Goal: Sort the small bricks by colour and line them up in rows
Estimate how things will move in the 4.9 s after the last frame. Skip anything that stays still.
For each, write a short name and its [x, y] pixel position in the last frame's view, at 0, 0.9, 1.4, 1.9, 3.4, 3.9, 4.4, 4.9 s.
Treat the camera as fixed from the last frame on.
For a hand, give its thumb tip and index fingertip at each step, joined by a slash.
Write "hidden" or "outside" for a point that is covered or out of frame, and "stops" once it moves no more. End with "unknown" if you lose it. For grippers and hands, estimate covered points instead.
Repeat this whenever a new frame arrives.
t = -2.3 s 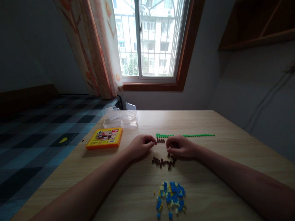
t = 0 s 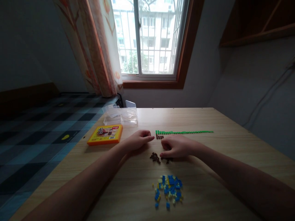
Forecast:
left hand: [157, 138]/[148, 141] [156, 138]/[147, 141] [156, 139]/[147, 141] [155, 139]/[147, 141] [156, 139]/[148, 142] [156, 144]/[148, 145] [153, 152]/[147, 148] [151, 151]/[147, 147]
right hand: [161, 157]/[169, 151] [170, 157]/[172, 147] [165, 151]/[168, 147] [163, 153]/[168, 147] [165, 150]/[171, 147] [161, 156]/[169, 149] [163, 147]/[169, 147] [164, 146]/[170, 148]

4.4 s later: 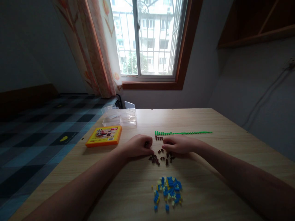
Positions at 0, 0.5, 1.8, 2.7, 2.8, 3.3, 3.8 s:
left hand: [152, 153]/[147, 149] [151, 152]/[146, 149] [156, 151]/[160, 153] [156, 151]/[160, 151] [156, 151]/[160, 151] [155, 147]/[158, 147] [155, 145]/[157, 145]
right hand: [162, 148]/[168, 148] [164, 147]/[169, 149] [165, 152]/[161, 151] [166, 144]/[164, 146] [167, 143]/[164, 145] [167, 139]/[164, 139] [166, 140]/[161, 139]

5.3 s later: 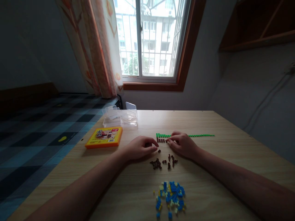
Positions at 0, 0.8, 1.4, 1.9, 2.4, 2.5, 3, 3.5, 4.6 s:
small brown brick: [159, 151] [159, 151] [159, 151] [162, 151] [169, 142] [168, 142] [168, 141] [167, 141] hidden
left hand: [157, 149]/[158, 149] [157, 149]/[158, 149] [154, 152]/[159, 153] [152, 152]/[160, 153] [152, 151]/[159, 153] [152, 151]/[159, 153] [151, 151]/[159, 151] [151, 151]/[159, 150] [154, 155]/[151, 154]
right hand: [170, 141]/[167, 144] [170, 141]/[166, 143] [168, 150]/[163, 153] [168, 152]/[162, 153] [173, 142]/[169, 144] [172, 141]/[168, 143] [171, 142]/[167, 142] [172, 142]/[168, 142] [170, 154]/[169, 152]

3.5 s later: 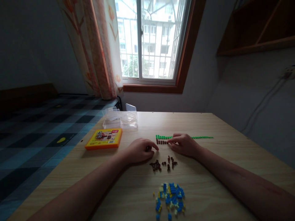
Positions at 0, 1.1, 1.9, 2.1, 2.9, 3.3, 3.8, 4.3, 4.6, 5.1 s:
left hand: [151, 153]/[159, 152] [154, 156]/[151, 156] [155, 151]/[165, 149] [155, 152]/[165, 152] [149, 147]/[160, 149] [151, 145]/[157, 147] [153, 146]/[157, 149] [154, 151]/[159, 152] [154, 150]/[159, 152] [154, 151]/[156, 153]
right hand: [172, 144]/[167, 144] [169, 156]/[169, 154] [169, 159]/[174, 154] [169, 159]/[175, 155] [166, 150]/[162, 149] [164, 152]/[161, 152] [165, 149]/[162, 149] [166, 150]/[162, 151] [167, 149]/[165, 151] [176, 162]/[176, 155]

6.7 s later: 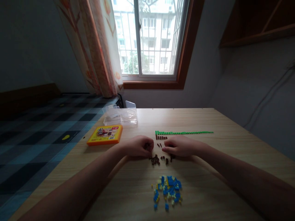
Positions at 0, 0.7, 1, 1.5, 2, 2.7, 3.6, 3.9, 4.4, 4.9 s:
left hand: [150, 156]/[149, 153] [153, 155]/[149, 153] [157, 158]/[151, 153] [155, 150]/[149, 149] [155, 153]/[149, 149] [156, 150]/[149, 149] [158, 150]/[150, 150] [154, 148]/[148, 148] stops
right hand: [162, 151]/[173, 152] [162, 151]/[172, 152] [162, 151]/[173, 153] [161, 150]/[172, 153] [157, 158]/[170, 155] [159, 153]/[171, 154] [162, 149]/[171, 152] [163, 144]/[171, 149] [167, 144]/[174, 147] [167, 160]/[174, 151]

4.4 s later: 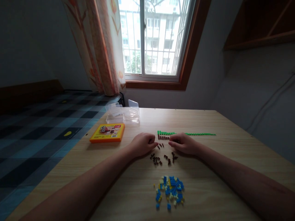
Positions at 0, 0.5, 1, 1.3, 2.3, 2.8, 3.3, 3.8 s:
thin brown brick: [163, 145] [163, 145] [163, 145] [163, 145] [164, 146] [175, 147] [174, 140] [171, 138]
left hand: [158, 144]/[149, 146] [157, 145]/[149, 146] [157, 145]/[149, 146] [157, 145]/[149, 146] [158, 144]/[162, 144] [156, 140]/[161, 138] stops
right hand: [169, 144]/[176, 147] [169, 160]/[176, 152] [169, 161]/[175, 151] [168, 149]/[174, 150] [170, 147]/[165, 148] [181, 149]/[176, 150] [179, 142]/[174, 140] [174, 138]/[170, 139]

